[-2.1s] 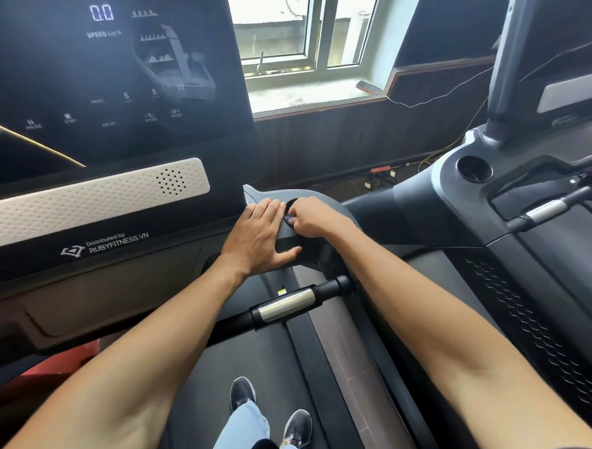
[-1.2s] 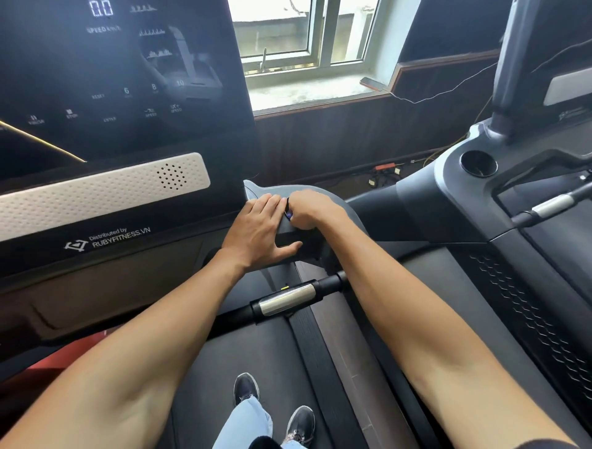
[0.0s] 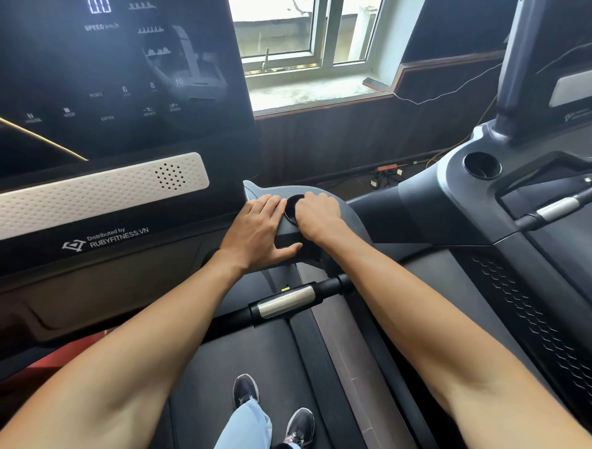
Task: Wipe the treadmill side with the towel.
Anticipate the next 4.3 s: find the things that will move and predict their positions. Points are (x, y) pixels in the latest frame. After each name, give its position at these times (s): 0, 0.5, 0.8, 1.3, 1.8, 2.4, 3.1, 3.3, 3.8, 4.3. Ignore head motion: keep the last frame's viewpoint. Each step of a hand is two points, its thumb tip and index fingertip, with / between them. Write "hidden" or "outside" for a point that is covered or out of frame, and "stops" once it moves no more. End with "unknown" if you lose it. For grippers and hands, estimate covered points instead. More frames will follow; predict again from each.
blue towel: (302, 205) (308, 196) (302, 208) (278, 188) (341, 212) (339, 216) (355, 243) (341, 205) (348, 221) (394, 295)
left hand: (298, 243)/(278, 201) (298, 244)/(275, 200) (298, 243)/(276, 211) (296, 242)/(271, 219) (306, 238)/(280, 199) (328, 228)/(317, 202) (321, 218)/(316, 199) (318, 220)/(318, 203) (330, 224)/(335, 219) (388, 298)/(402, 290)
right hand: (303, 215)/(302, 211) (325, 203)/(317, 195) (299, 210)/(289, 200) (288, 188)/(277, 184) (345, 227)/(343, 209) (339, 231)/(342, 213) (366, 266)/(361, 249) (350, 223)/(348, 211) (342, 236)/(353, 226) (385, 317)/(409, 299)

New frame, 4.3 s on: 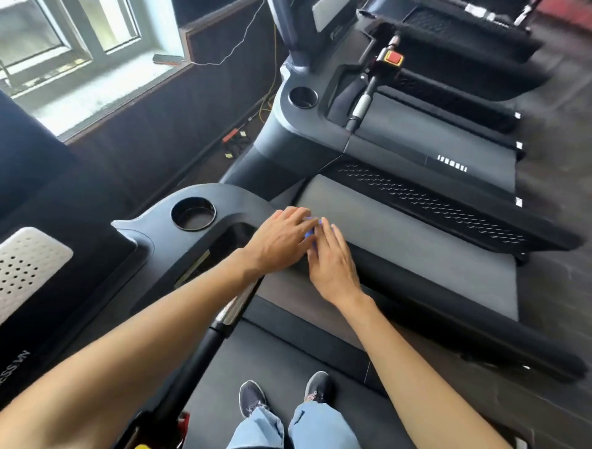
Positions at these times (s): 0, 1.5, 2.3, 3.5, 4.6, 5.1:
blue towel: (310, 230) (345, 238) (549, 332) (306, 216) (554, 337) (398, 262)
left hand: (307, 235)/(312, 222) (346, 271)/(355, 247) (551, 355)/(542, 334) (303, 235)/(305, 222) (542, 360)/(547, 335) (381, 282)/(385, 259)
right hand: (314, 249)/(320, 226) (358, 264)/(357, 250) (560, 351)/(551, 336) (309, 232)/(312, 231) (558, 358)/(555, 340) (390, 276)/(394, 264)

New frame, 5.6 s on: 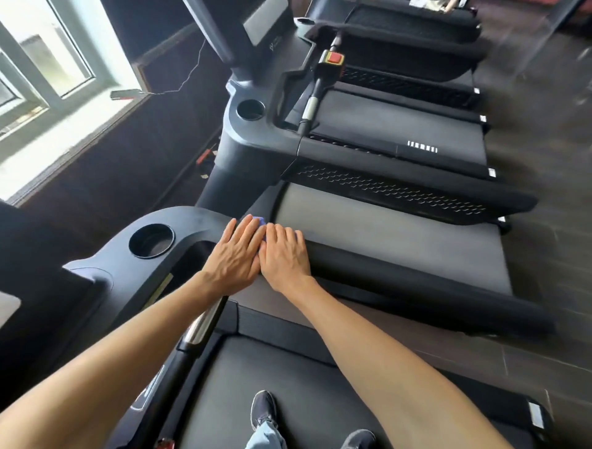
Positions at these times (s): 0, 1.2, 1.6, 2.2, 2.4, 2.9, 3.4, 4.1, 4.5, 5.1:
blue towel: (261, 222) hidden (280, 228) hidden hidden hidden hidden (272, 225) hidden hidden
left hand: (262, 248)/(263, 228) (462, 301)/(457, 281) (279, 251)/(281, 233) (323, 260)/(323, 245) (411, 290)/(407, 271) (521, 321)/(511, 297) (368, 277)/(370, 256) (279, 246)/(280, 234) (409, 287)/(405, 270) (512, 317)/(503, 296)
right hand: (266, 241)/(272, 236) (469, 298)/(467, 282) (281, 245)/(287, 240) (326, 255)/(327, 247) (416, 282)/(414, 270) (532, 314)/(523, 300) (376, 268)/(375, 259) (282, 242)/(284, 238) (415, 279)/(410, 269) (525, 311)/(516, 297)

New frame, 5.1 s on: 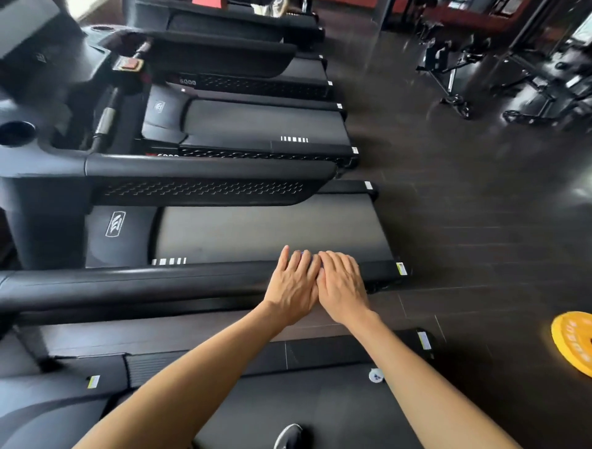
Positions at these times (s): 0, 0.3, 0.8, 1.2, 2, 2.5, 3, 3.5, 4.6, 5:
blue towel: hidden hidden (8, 264) hidden hidden (190, 262) (6, 266) (210, 260) (155, 261) (1, 266)
left hand: (314, 278)/(310, 260) (235, 280)/(235, 261) (8, 290)/(20, 272) (62, 286)/(69, 272) (320, 279)/(312, 262) (186, 279)/(187, 265) (18, 291)/(21, 273) (214, 283)/(211, 265) (141, 288)/(143, 265) (8, 298)/(10, 272)
right hand: (322, 268)/(321, 257) (240, 272)/(244, 261) (9, 284)/(35, 277) (63, 279)/(80, 272) (326, 268)/(325, 257) (192, 274)/(198, 264) (17, 285)/(42, 275) (219, 277)/(221, 261) (151, 280)/(159, 269) (11, 288)/(31, 280)

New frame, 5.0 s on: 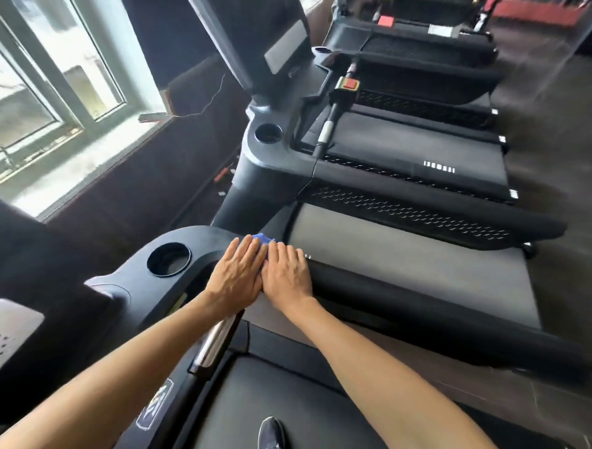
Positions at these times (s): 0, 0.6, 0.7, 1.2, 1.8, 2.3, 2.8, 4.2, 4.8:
blue towel: (264, 240) (401, 282) (449, 297) (530, 326) (335, 265) (307, 257) (504, 324) (276, 248) (473, 319)
left hand: (264, 266)/(265, 245) (412, 310)/(405, 294) (454, 325)/(444, 305) (529, 355)/(523, 325) (331, 282)/(328, 265) (305, 277)/(305, 257) (506, 340)/(494, 314) (278, 266)/(278, 249) (480, 329)/(467, 310)
right hand: (269, 260)/(274, 256) (416, 305)/(412, 294) (459, 318)/(453, 305) (542, 346)/(534, 330) (334, 279)/(337, 271) (311, 276)/(316, 262) (518, 337)/(510, 320) (283, 264)/(290, 256) (485, 326)/(478, 309)

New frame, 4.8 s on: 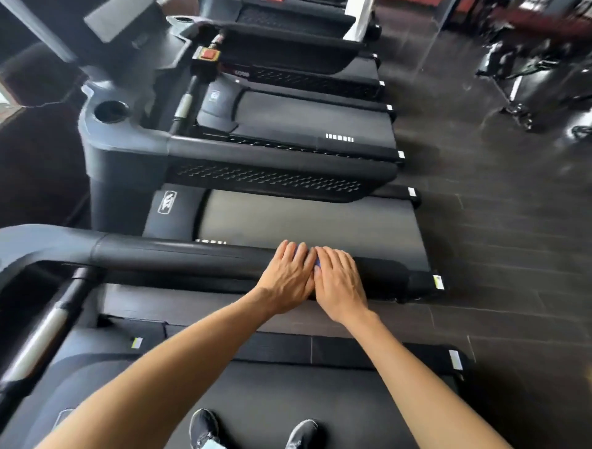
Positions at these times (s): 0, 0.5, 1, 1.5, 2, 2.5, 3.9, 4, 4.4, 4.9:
blue towel: (316, 261) (383, 265) (300, 244) (116, 269) outside outside outside outside outside outside
left hand: (319, 268)/(314, 255) (381, 273)/(371, 259) (283, 241)/(288, 237) (83, 258)/(91, 256) outside outside outside outside outside outside
right hand: (323, 264)/(323, 252) (390, 269)/(384, 261) (304, 236)/(299, 231) (126, 276)/(123, 243) outside outside outside outside outside outside

